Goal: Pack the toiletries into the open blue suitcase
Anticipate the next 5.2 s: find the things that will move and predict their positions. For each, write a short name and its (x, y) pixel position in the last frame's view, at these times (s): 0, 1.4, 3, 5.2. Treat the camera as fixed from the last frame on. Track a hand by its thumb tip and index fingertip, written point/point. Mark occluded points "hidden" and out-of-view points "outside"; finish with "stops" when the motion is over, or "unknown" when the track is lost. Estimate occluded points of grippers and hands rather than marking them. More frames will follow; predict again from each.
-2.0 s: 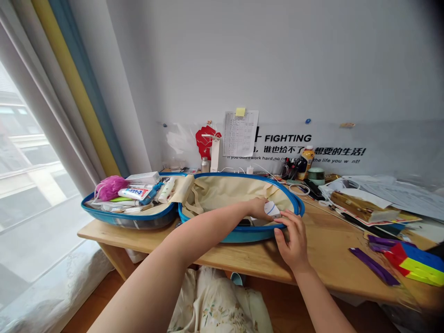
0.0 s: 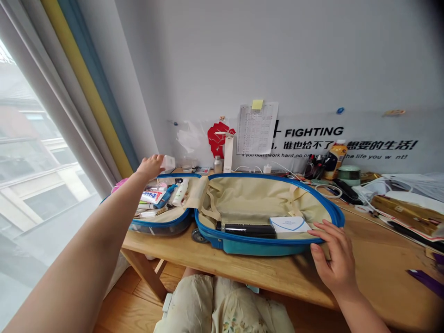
long white carton: (165, 163) (260, 223) (248, 222) (248, 222)
toothpaste tube with red and blue print: (152, 196) (152, 196) hidden (273, 208)
left hand: (164, 167)/(164, 157) (258, 221)/(259, 215) unknown

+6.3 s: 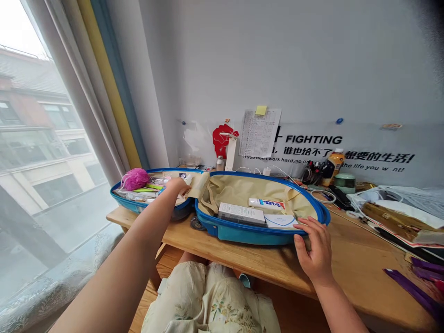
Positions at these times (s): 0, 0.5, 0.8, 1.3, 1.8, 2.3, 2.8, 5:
white slim bottle: (186, 181) (202, 161) (236, 184) (234, 200) (233, 202) (228, 199) stops
small clear bottle: hidden hidden hidden hidden hidden (166, 177) (162, 160) hidden
left hand: (192, 189)/(183, 186) (204, 170)/(197, 166) (228, 190)/(227, 181) (227, 204)/(227, 198) (233, 193)/(231, 188) (169, 185)/(173, 178) (164, 161)/(162, 158) unknown

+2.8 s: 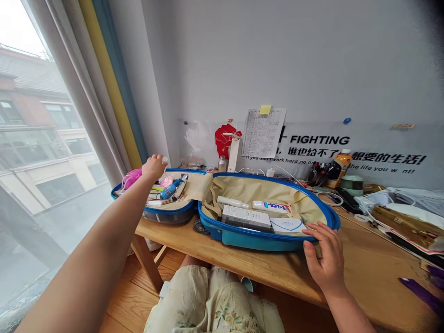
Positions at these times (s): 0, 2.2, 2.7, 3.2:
small clear bottle: (164, 161) hidden (236, 196) (236, 196)
blue tube: (170, 190) (170, 190) (177, 184) (184, 167)

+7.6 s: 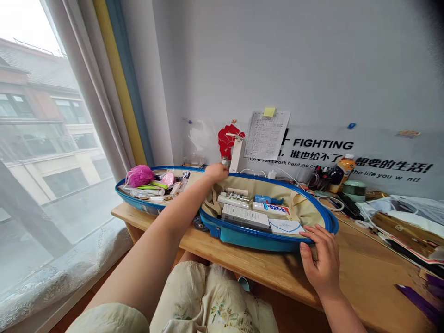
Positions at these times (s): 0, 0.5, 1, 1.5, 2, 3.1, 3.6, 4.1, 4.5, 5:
small pale pink tube: (176, 189) (177, 187) (179, 182) (231, 176) (237, 185) stops
thin white toiletry stick: hidden hidden hidden hidden hidden (158, 177) (168, 167) (239, 195) (237, 197) hidden
left hand: (226, 175)/(224, 173) (186, 185)/(179, 181) (187, 181)/(182, 177) (226, 181)/(224, 173) (236, 188)/(234, 182) (159, 182)/(163, 181) (166, 172)/(167, 171) (238, 197)/(241, 195) (233, 192)/(238, 193) (155, 175)/(161, 177)

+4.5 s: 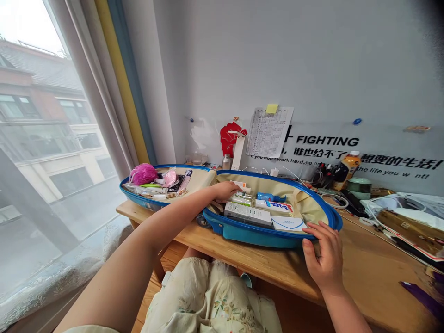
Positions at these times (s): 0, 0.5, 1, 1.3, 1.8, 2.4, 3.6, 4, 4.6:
green toothbrush: (151, 185) (149, 185) (148, 185) (149, 184) (228, 176) (235, 199) (223, 200) stops
slim pale toothbrush: hidden hidden hidden hidden hidden hidden (156, 184) (156, 182) (230, 175)
left hand: (236, 190)/(241, 190) (159, 173)/(164, 175) (152, 185)/(155, 185) (155, 182)/(157, 181) (220, 177)/(224, 174) (233, 199)/(237, 200) (161, 186)/(161, 184) (159, 187)/(161, 183) (220, 178)/(224, 174)

